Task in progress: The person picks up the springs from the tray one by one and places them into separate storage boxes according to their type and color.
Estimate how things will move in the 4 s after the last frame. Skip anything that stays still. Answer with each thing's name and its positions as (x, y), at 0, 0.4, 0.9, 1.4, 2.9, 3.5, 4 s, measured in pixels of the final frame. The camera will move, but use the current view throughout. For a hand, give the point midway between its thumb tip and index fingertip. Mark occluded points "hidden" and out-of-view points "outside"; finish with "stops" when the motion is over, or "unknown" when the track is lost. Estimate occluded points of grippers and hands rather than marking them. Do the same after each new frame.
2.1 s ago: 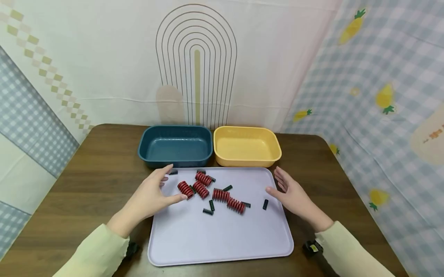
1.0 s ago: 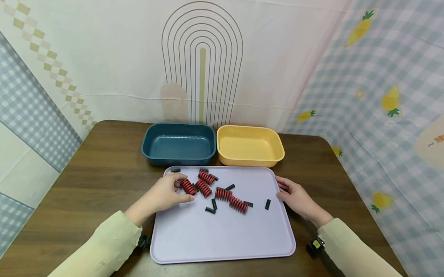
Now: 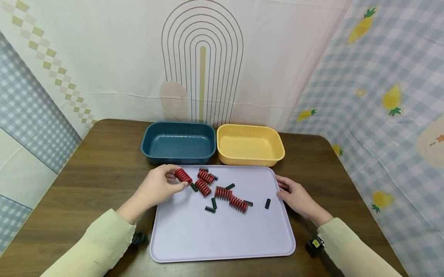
large red spring: (183, 176) (175, 158) (170, 145) (171, 145) (176, 152) stops
left hand: (187, 177) (178, 157) (174, 145) (174, 145) (182, 149) (202, 180) (213, 205)

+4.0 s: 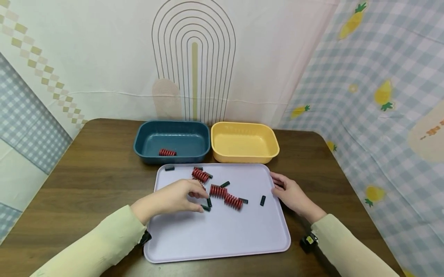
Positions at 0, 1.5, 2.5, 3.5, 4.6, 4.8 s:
small dark green spring: (206, 209) (206, 210) (213, 167) (221, 148) (239, 153) (239, 153)
left hand: (208, 204) (205, 210) (212, 169) (222, 149) (216, 153) (209, 160)

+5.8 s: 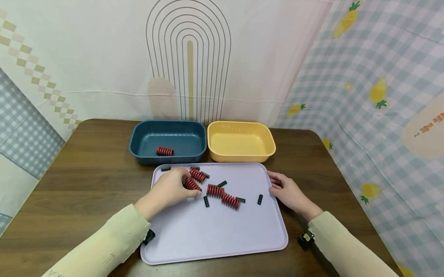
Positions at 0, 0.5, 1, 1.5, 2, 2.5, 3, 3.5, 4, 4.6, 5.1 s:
large red spring: (192, 185) (193, 185) (191, 175) (183, 151) (180, 144) (181, 146) (192, 143) stops
left hand: (198, 187) (197, 188) (196, 175) (186, 149) (184, 142) (184, 144) (182, 148) (171, 164) (168, 171) (170, 174) (170, 174)

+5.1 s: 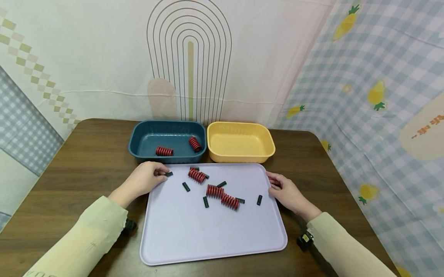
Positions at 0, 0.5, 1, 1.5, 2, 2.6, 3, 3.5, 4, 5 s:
small dark green spring: (169, 174) (175, 170) (192, 163) (211, 152) (217, 149) (240, 153) stops
left hand: (170, 175) (176, 170) (192, 161) (210, 151) (216, 147) (215, 152) (200, 164) (190, 179) (189, 186) (188, 190)

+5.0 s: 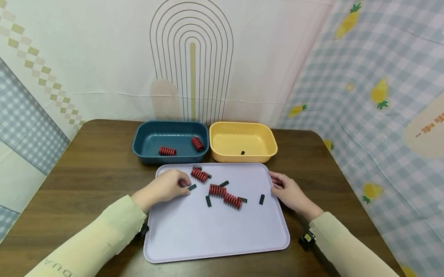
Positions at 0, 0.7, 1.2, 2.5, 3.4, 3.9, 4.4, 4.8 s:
small dark green spring: (191, 188) (192, 183) (204, 158) (222, 146) (244, 150) stops
left hand: (191, 189) (190, 183) (201, 160) (222, 148) (218, 178) (217, 189) stops

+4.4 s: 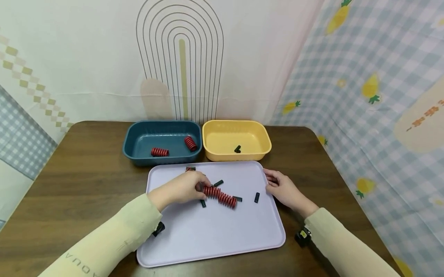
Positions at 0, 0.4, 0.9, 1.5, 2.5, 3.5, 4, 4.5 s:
large red spring: (212, 192) (212, 192) (209, 185) (179, 150) (170, 147) (173, 149) stops
left hand: (210, 193) (211, 192) (208, 185) (181, 153) (171, 149) (171, 148) (164, 168) (180, 177)

